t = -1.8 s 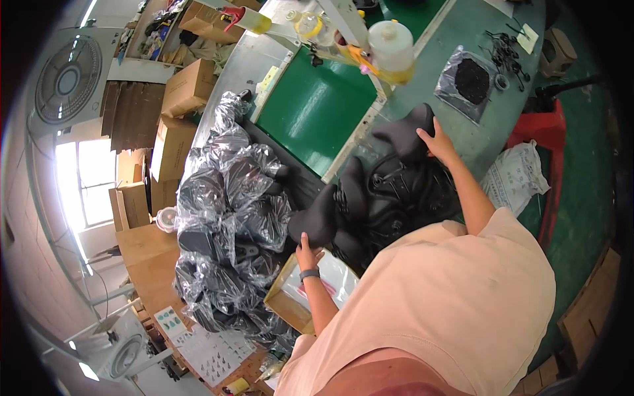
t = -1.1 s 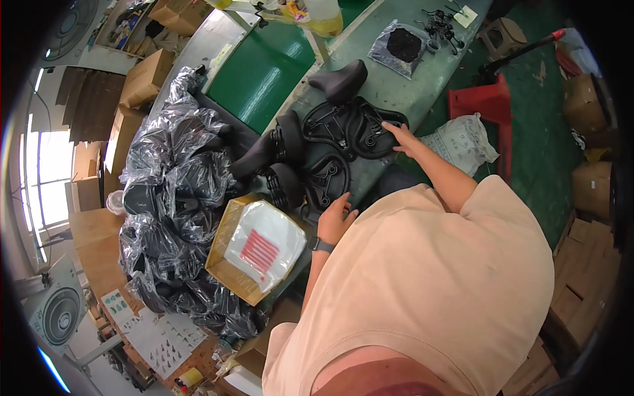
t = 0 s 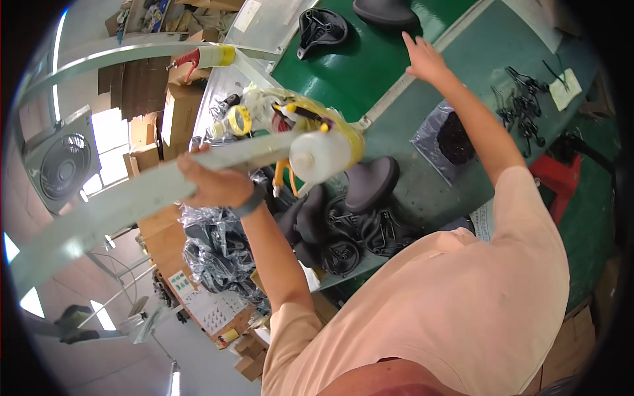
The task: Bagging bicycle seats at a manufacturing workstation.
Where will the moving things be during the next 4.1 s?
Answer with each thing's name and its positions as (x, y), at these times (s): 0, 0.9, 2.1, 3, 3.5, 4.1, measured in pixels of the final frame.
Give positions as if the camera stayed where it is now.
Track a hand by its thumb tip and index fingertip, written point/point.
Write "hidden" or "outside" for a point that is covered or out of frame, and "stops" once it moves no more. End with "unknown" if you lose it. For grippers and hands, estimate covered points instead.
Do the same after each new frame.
black bicycle seat: (386, 12) (406, 124) (429, 136) stops
black bicycle seat: (322, 31) (322, 31) (448, 233) (294, 286) (282, 323) (291, 333)
left hand: (181, 158)/(167, 157) (174, 189)/(158, 188) (331, 177)/(272, 157) (299, 288)/(302, 275) (285, 327)/(265, 319) (308, 254)/(310, 253)
right hand: (410, 65)/(405, 33) (404, 132)/(384, 126) (493, 224)/(469, 190) (319, 294)/(318, 278) (301, 322)/(302, 324) (304, 354)/(303, 326)

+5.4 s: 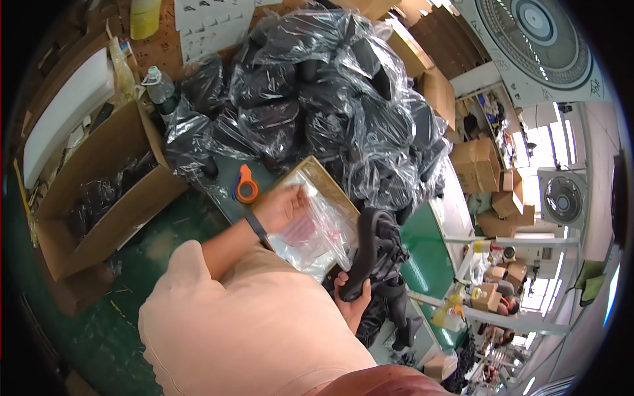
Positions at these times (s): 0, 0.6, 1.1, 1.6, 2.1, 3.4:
black bicycle seat: (374, 249) (339, 229) (372, 230) (250, 78) (221, 38) hidden
clear plastic bag: (315, 226) (345, 212) (373, 228) (252, 75) (222, 37) hidden
left hand: (298, 185)/(302, 190) (380, 242)/(382, 235) (327, 240)/(320, 218) (278, 117)/(228, 85) (234, 74)/(225, 55) (320, 253)/(316, 251)
right hand: (369, 280)/(356, 268) (322, 266)/(349, 246) (371, 260)/(351, 256) (317, 271)/(328, 245) (323, 300)/(336, 287) (382, 324)/(389, 308)

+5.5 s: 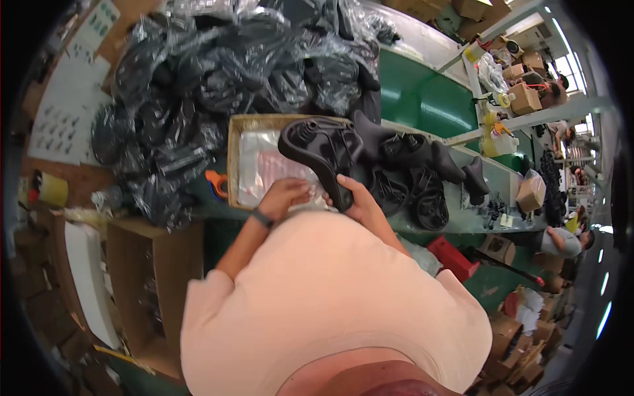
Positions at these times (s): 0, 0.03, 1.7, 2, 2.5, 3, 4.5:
black bicycle seat: (321, 151) (324, 149) (328, 39) outside hidden hidden hidden
black bicycle seat: (387, 191) (387, 191) (387, 191) (387, 191) (387, 191) (386, 199) (336, 159)
clear plastic bag: (285, 176) (286, 172) (332, 44) outside hidden hidden hidden
left hand: (304, 186)/(308, 184) (288, 184)/(292, 181) (349, 129)/(347, 108) (325, 150)/(325, 140) (328, 173)/(322, 168) (310, 160)/(311, 162) (260, 171)/(273, 169)
right hand: (339, 177)/(325, 180) (343, 175)/(327, 178) (322, 74)/(339, 60) (289, 17)/(300, 4) (363, 180)/(367, 171) (369, 178)/(380, 175) (362, 182)/(338, 179)

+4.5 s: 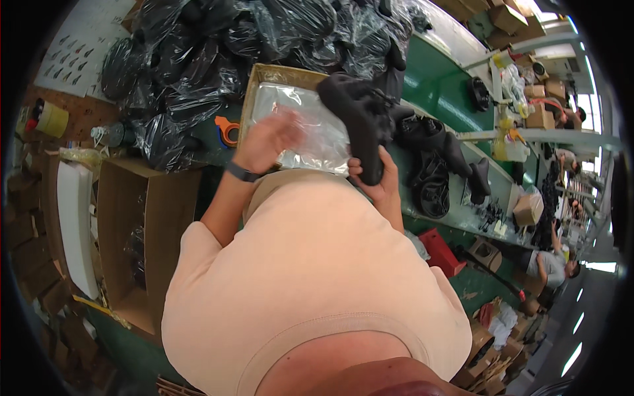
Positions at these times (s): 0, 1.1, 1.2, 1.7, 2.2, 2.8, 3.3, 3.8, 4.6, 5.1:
black bicycle seat: (421, 133) (421, 133) (421, 133) (421, 133) (421, 133) (409, 146) (388, 181) (372, 169) (346, 108) (339, 115)
black bicycle seat: (360, 119) (374, 83) (299, 49) outside hidden hidden hidden hidden hidden hidden
clear plastic bag: (309, 134) (380, 90) (307, 51) outside hidden hidden hidden hidden hidden hidden
clear plastic bag: hidden (295, 129) (295, 129) (295, 129) (295, 129) (295, 129) (296, 128) (299, 131) (303, 132) (306, 93)
left hand: (281, 115)/(294, 115) (333, 120)/(327, 105) (323, 80)/(314, 63) outside (283, 55)/(278, 49) (344, 144)/(337, 138) (344, 144)/(338, 141) (332, 133)/(331, 134) (276, 114)/(287, 114) (316, 82)/(317, 82)
right hand: (382, 147)/(357, 139) (383, 119)/(367, 121) (334, 105)/(336, 89) (353, 145)/(358, 118) (403, 158)/(415, 152) (416, 124)/(423, 130) (393, 190)/(412, 191) (387, 191)/(398, 172) (368, 135)/(345, 133) (330, 159)/(351, 116)

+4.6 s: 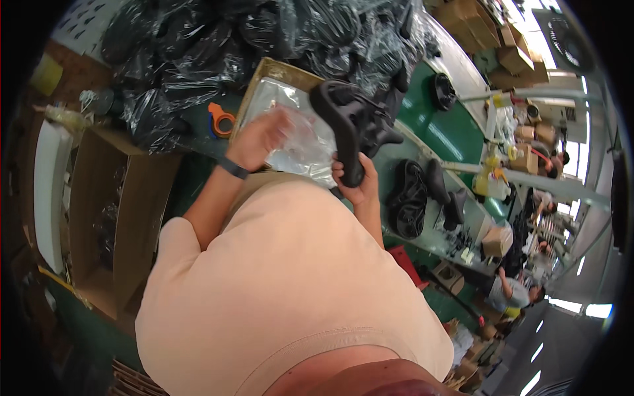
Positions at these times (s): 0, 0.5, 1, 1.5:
black bicycle seat: (347, 122) (336, 127) (365, 115) outside
clear plastic bag: (299, 139) (318, 104) (373, 123) outside
left hand: (279, 116)/(289, 118) (334, 98)/(334, 97) (334, 141)/(323, 108) outside
right hand: (365, 155)/(343, 148) (324, 173)/(354, 134) (348, 158)/(368, 142) (325, 168)/(331, 137)

